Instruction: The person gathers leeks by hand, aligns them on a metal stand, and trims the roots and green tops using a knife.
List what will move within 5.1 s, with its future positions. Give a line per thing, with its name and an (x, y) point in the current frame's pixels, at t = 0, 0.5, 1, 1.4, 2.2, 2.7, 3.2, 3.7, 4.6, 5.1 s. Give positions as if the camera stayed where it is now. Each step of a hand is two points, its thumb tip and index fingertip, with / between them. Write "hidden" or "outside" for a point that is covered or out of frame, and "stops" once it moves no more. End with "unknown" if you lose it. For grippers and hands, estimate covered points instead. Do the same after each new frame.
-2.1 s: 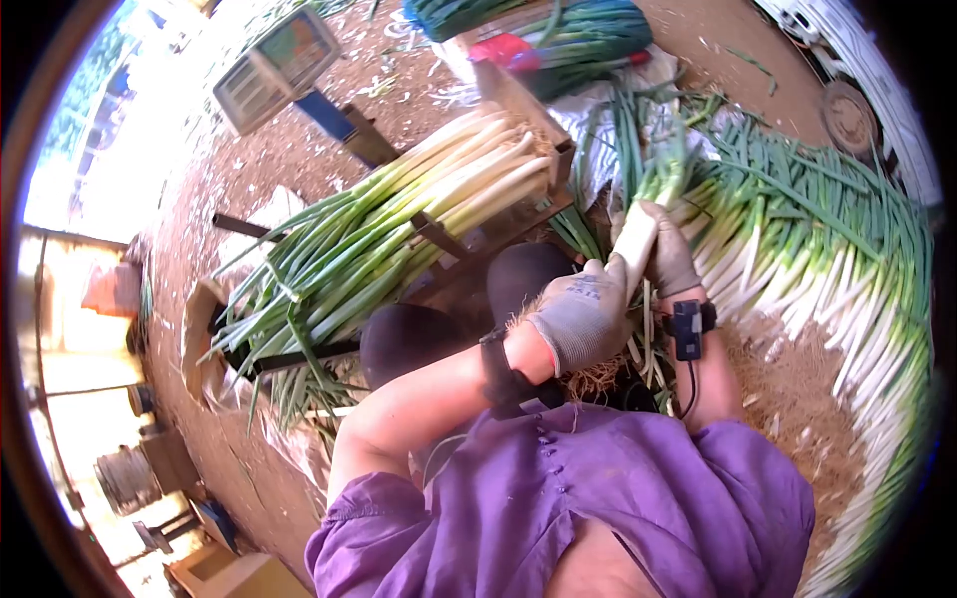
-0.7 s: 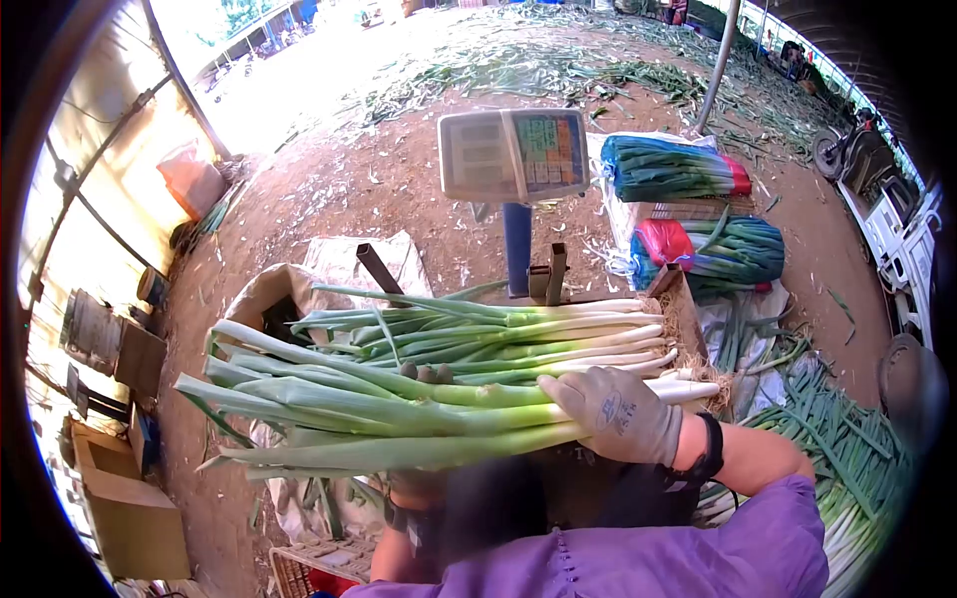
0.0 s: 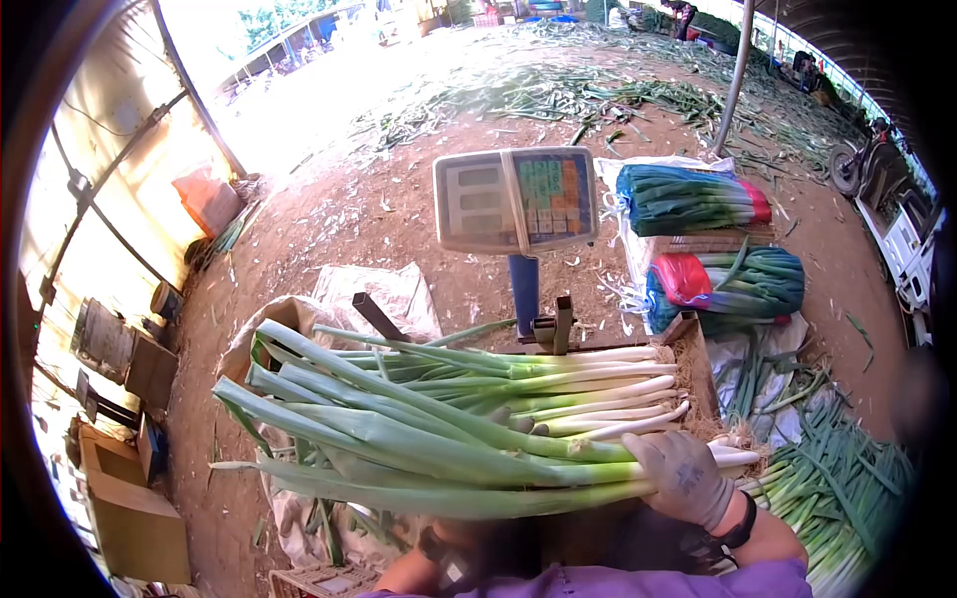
bunch of leeks: (486, 447) (488, 432) (841, 386) (760, 485) (759, 480) hidden hidden hidden hidden hidden
thick long leek: hidden hidden hidden hidden hidden (532, 452) (543, 443) (545, 439) (531, 410) (534, 397)
left hand: (476, 445)/(508, 411) (514, 416)/(545, 373) (511, 484)/(508, 446) (486, 462)/(486, 419) (518, 473)/(504, 446) (504, 404)/(489, 401) (496, 401)/(481, 394) (490, 456)/(490, 438) (501, 475)/(506, 439) (501, 475)/(505, 442)
right hand: (630, 483)/(630, 439) (653, 461)/(660, 420) (794, 492)/(819, 480) (726, 548)/(742, 542) (623, 439)/(626, 424) (618, 395)/(630, 377) (612, 442)/(611, 425) (617, 439)/(612, 424) (560, 418)/(570, 399) (567, 403)/(573, 381)

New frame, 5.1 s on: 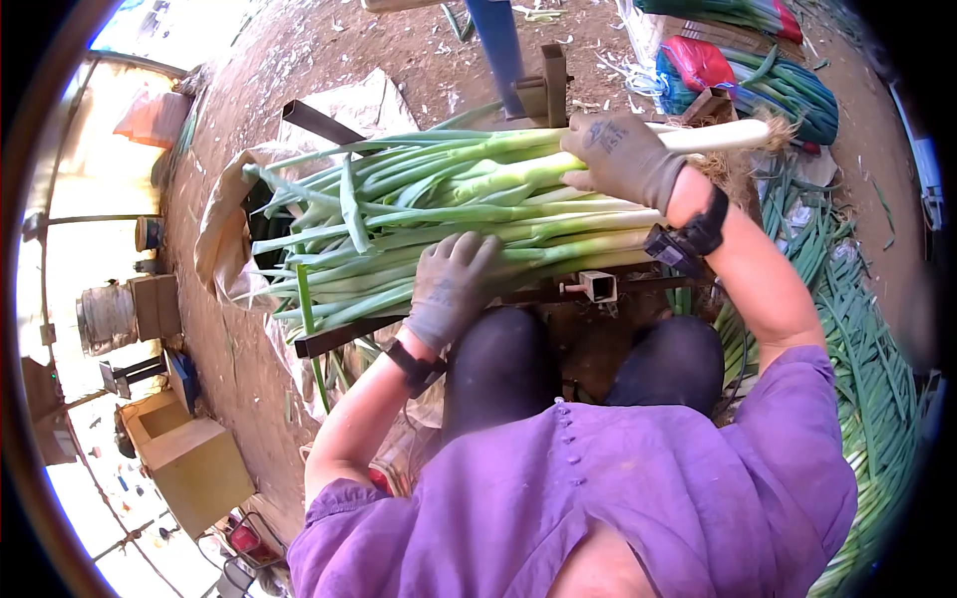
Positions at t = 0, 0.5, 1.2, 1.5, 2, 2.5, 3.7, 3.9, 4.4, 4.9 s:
thick long leek: (526, 172) outside outside (491, 177) (512, 157) (522, 135) (521, 160) (521, 160) hidden hidden
left hand: (496, 283)/(495, 237) (496, 268)/(484, 221) (182, 135)/(133, 144) (401, 255)/(389, 250) (510, 173)/(490, 156) (501, 137)/(484, 128) (516, 267)/(530, 197) (506, 274)/(508, 214) (392, 462)/(377, 441) (380, 404)/(386, 389)

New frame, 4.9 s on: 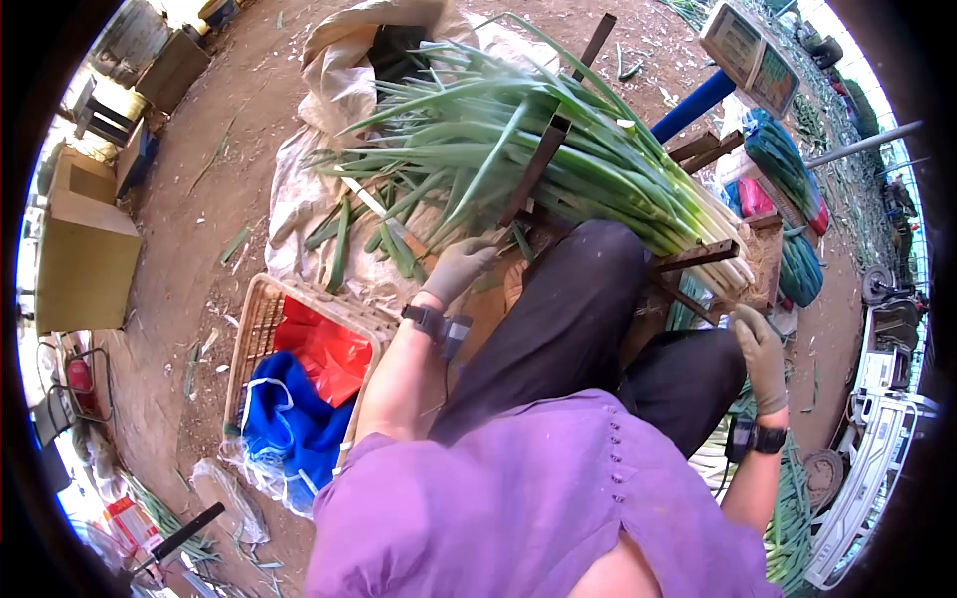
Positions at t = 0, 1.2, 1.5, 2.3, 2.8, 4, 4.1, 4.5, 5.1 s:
long knife with wooden handle: (386, 218) (389, 224) (382, 209) (581, 93) (669, 243) (724, 69) (730, 54) (614, 11) (555, 28)
left hand: (491, 246)/(489, 242) (432, 250)/(418, 255) (404, 227)/(412, 226) (603, 227)/(591, 182) (612, 270)/(623, 246) (696, 194)/(660, 171) (623, 155)/(572, 148) (275, 156)/(273, 175) (267, 52)/(270, 66)
right hand: (740, 321)/(738, 308) (730, 311)/(730, 307) (720, 302)/(720, 296) (659, 263)/(669, 216) (662, 258)/(663, 240) (809, 184)/(785, 164) (810, 154)/(783, 138) (625, 44)/(628, 53) (541, 58)/(548, 74)

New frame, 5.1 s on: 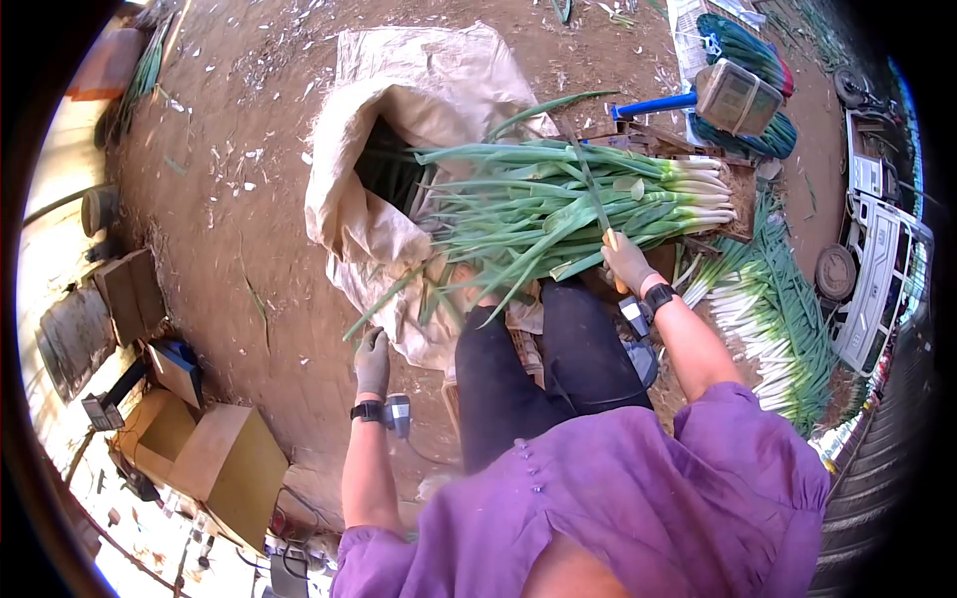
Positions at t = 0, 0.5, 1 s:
left hand: (382, 335)/(383, 330) (480, 200)/(476, 189) (559, 134)/(547, 134)

